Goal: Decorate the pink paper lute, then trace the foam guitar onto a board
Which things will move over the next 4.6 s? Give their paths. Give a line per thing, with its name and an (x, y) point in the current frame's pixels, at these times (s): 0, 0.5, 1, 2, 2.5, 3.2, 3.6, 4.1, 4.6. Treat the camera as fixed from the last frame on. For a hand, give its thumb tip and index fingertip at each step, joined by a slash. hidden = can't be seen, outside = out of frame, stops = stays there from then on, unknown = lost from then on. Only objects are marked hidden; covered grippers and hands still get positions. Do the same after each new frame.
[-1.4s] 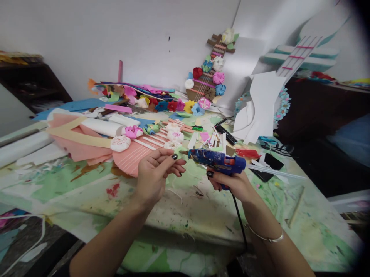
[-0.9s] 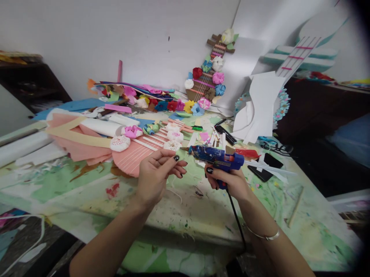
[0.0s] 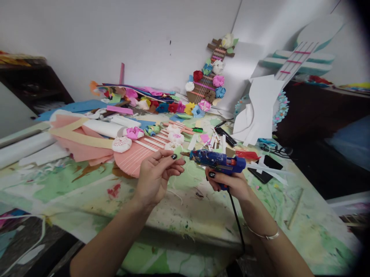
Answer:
blue hot glue gun: (221, 162) (219, 161) (220, 161) (211, 166) (211, 168) (210, 173) stops
small green paper leaf: (178, 152) (181, 156) (179, 155) (179, 157) (193, 164) (218, 151) (214, 149) (210, 152) (204, 159)
pink paper lute with flowers: (146, 147) (146, 147) (146, 147) (146, 147) (146, 147) (146, 147) (150, 146) (154, 141) (159, 143)
left hand: (177, 158)/(173, 155) (181, 159)/(176, 156) (177, 158)/(173, 155) (179, 161)/(175, 158) (193, 167)/(188, 166) (156, 189)/(162, 197) (135, 163)/(137, 159) (138, 167)/(137, 154) (140, 171)/(138, 156)
right hand: (211, 174)/(212, 180) (208, 173)/(210, 179) (209, 171)/(212, 176) (213, 176)/(222, 170) (200, 175)/(195, 176) (222, 153)/(223, 156) (217, 151)/(218, 150) (215, 153)/(216, 152) (206, 158)/(209, 157)

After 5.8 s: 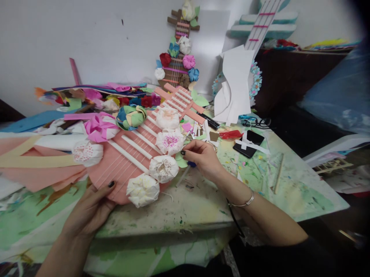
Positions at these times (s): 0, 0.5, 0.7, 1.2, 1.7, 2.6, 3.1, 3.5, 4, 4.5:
pink paper lute with flowers: (139, 145) (139, 145) (139, 145) (140, 145) (141, 145) (140, 144) (141, 144) (140, 142) (136, 139) (109, 127)
left hand: (117, 182)/(115, 167) (118, 182)/(116, 166) (118, 182)/(116, 166) (118, 181)/(114, 164) (118, 182)/(114, 165) (118, 183)/(113, 165) (117, 183)/(114, 167) (119, 182)/(113, 163) (118, 182)/(110, 162) (110, 178)/(101, 160)
right hand: (183, 154)/(185, 151) (182, 154)/(185, 152) (182, 154)/(185, 152) (183, 153)/(185, 150) (183, 154)/(185, 152) (180, 157)/(180, 150) (179, 159)/(179, 151) (181, 161)/(180, 151) (183, 154)/(180, 147) (192, 141)/(192, 145)

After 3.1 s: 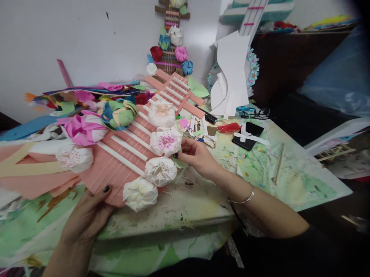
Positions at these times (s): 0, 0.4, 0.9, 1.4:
pink paper lute with flowers: (134, 144) (133, 142) (131, 139) (101, 128)
left hand: (114, 185)/(110, 169) (116, 184)/(109, 165) (115, 184)/(105, 164) (107, 180)/(97, 163)
right hand: (174, 157)/(175, 148) (177, 158)/(176, 148) (179, 152)/(176, 145) (187, 137)/(187, 141)

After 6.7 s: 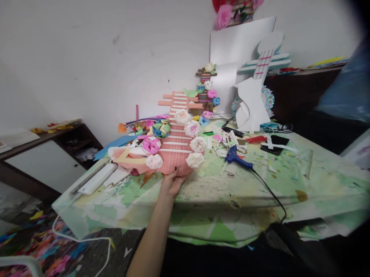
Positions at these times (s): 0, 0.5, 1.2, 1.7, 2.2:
pink paper lute with flowers: (176, 136) (177, 127) (191, 124) stops
left hand: (179, 168)/(174, 158) (186, 160)/(183, 152) (184, 154)/(182, 151) (178, 152)/(180, 151) (178, 153)/(180, 152)

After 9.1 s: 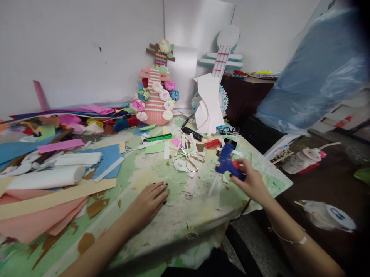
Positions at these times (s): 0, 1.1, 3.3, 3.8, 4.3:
blue hot glue gun: (227, 162) (266, 170) hidden hidden hidden
small glossy white board: (184, 77) (184, 77) (179, 71) (193, 19) (151, 83)
left hand: (162, 201)/(169, 194) (154, 189)/(156, 186) unknown
right hand: (233, 176)/(234, 165) (271, 170)/(276, 161) (189, 82)/(192, 82) (206, 46)/(211, 46) (170, 97)/(173, 96)

